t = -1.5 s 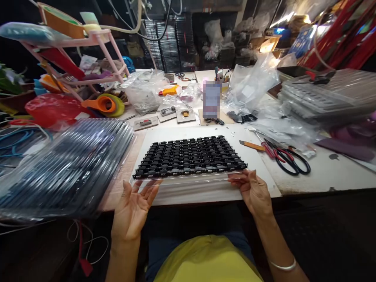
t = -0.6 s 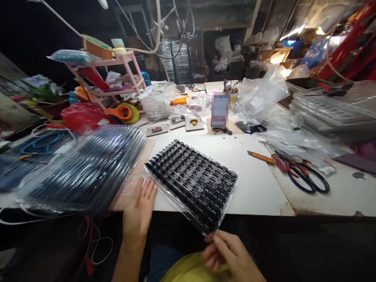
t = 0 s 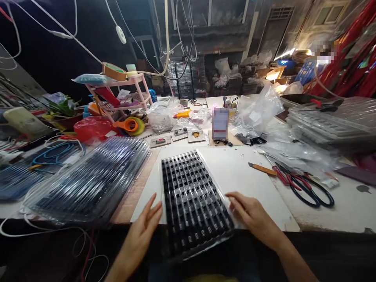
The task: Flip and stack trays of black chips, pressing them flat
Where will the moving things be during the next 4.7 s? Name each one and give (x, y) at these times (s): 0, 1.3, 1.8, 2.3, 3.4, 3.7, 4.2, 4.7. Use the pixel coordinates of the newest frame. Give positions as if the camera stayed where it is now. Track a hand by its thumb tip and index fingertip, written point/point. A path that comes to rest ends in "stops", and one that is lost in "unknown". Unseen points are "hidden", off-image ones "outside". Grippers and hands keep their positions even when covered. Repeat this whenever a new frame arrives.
clear ribbed plastic chip tray: (193, 201) (203, 191) (199, 190) (201, 190) (202, 188) (202, 189) (203, 189) (205, 194)
left hand: (161, 210)/(157, 192) (157, 185)/(157, 179) (158, 178)/(159, 172) (154, 179)/(156, 174) (149, 180)/(151, 172) stops

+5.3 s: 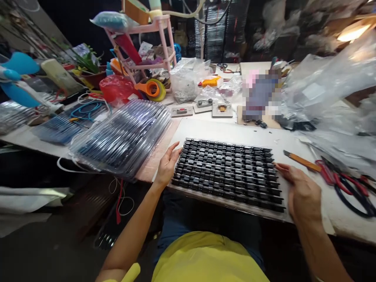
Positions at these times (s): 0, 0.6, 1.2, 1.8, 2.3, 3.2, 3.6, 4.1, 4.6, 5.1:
red-handled pliers: (338, 176) (338, 176) (332, 172) (310, 191) (322, 190) (243, 184) (237, 178) (236, 184) stops
small black chip: hidden (200, 163) (190, 156) (188, 161) (194, 167) (224, 212) (230, 220) (230, 219) stops
left hand: (179, 151)/(179, 143) (201, 165)/(202, 165) (191, 156)/(189, 150) (188, 165)/(187, 156) (192, 170)/(193, 162) (227, 217)/(231, 211) (233, 225)/(236, 218) (233, 224)/(234, 217) stops
right hand: (287, 168)/(279, 164) (340, 177)/(328, 174) (346, 177)/(354, 182) (324, 197)/(322, 189) (333, 202)/(340, 191) (244, 153)/(231, 150) (238, 156)/(234, 153) (237, 157)/(230, 158) (235, 158)/(228, 159) (235, 159)/(228, 160)

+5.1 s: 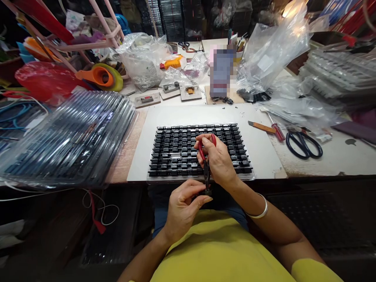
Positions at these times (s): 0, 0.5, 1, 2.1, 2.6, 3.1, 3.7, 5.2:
clear ribbed plastic chip tray: (194, 150) (194, 150) (194, 150) (194, 150) (196, 146) (199, 145) (197, 142) (194, 153)
red-handled pliers: (207, 162) (205, 161) (218, 154) (291, 152) stops
left hand: (211, 196)/(210, 190) (211, 196)/(211, 190) (206, 195)/(206, 184) (163, 164)/(160, 150) (151, 144)/(151, 136) (145, 142)/(148, 135) (138, 143)/(132, 131) (133, 147)/(137, 140)
right hand: (203, 137)/(198, 140) (201, 134)/(198, 139) (223, 125)/(217, 128) (264, 145)/(260, 139) (245, 139)/(240, 132) (248, 137)/(243, 132) (265, 134)/(254, 130) (239, 145)/(236, 135)

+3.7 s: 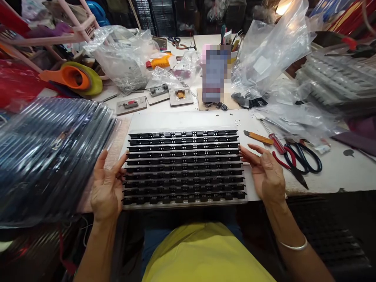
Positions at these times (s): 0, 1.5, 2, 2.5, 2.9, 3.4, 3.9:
clear ribbed plastic chip tray: (184, 168) (182, 178) (184, 174) stops
clear ribbed plastic chip tray: (47, 154) (47, 154) (11, 167) (60, 145) (181, 163) outside hidden
left hand: (113, 168)/(106, 152) (104, 176)/(111, 165) outside (25, 225)/(7, 194) (86, 219)/(88, 183) (124, 233)/(123, 227) unknown
right hand: (264, 155)/(251, 147) (235, 164)/(231, 149) (243, 171)/(240, 155) (258, 168)/(249, 151) (241, 173)/(241, 150) (193, 259)/(172, 241) (202, 202)/(194, 170)

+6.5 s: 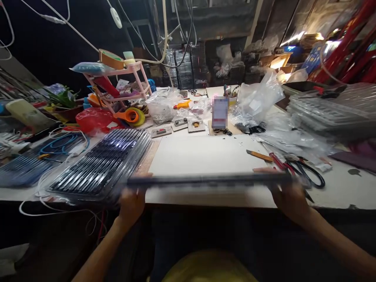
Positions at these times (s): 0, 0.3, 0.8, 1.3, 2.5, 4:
clear ribbed plastic chip tray: (209, 181) (202, 179) (202, 178) (205, 174) (255, 146) (250, 147)
clear ribbed plastic chip tray: (209, 184) (202, 185) (201, 182) (203, 177) stops
left hand: (144, 183)/(150, 176) (161, 163)/(160, 174) (160, 176)/(158, 168) (158, 179)/(161, 171) (176, 167)/(176, 170) (176, 151)/(177, 154)
right hand: (268, 180)/(257, 172) (240, 163)/(241, 173) (243, 173)/(242, 168) (243, 165)/(244, 156) (277, 165)/(269, 161) (280, 173)/(272, 163)

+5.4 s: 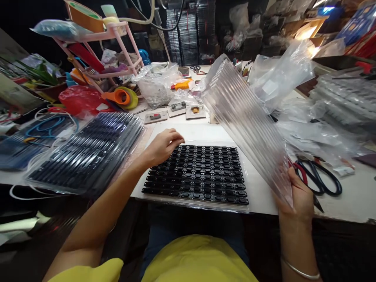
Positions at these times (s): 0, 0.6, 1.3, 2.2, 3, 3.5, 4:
clear ribbed plastic chip tray: (250, 129) (253, 133) (251, 126) (245, 117) (227, 140) (194, 136) (195, 175)
left hand: (185, 141)/(186, 145) (187, 168)/(187, 170) (209, 171)/(206, 173) (236, 142)/(235, 146) (122, 163)/(137, 154) (107, 183)/(118, 163) (138, 188)/(147, 183)
right hand: (287, 172)/(284, 160) (287, 174)/(282, 160) (288, 170)/(284, 160) (291, 169)/(287, 161) (331, 156)/(339, 126) (248, 156)/(249, 136) unknown

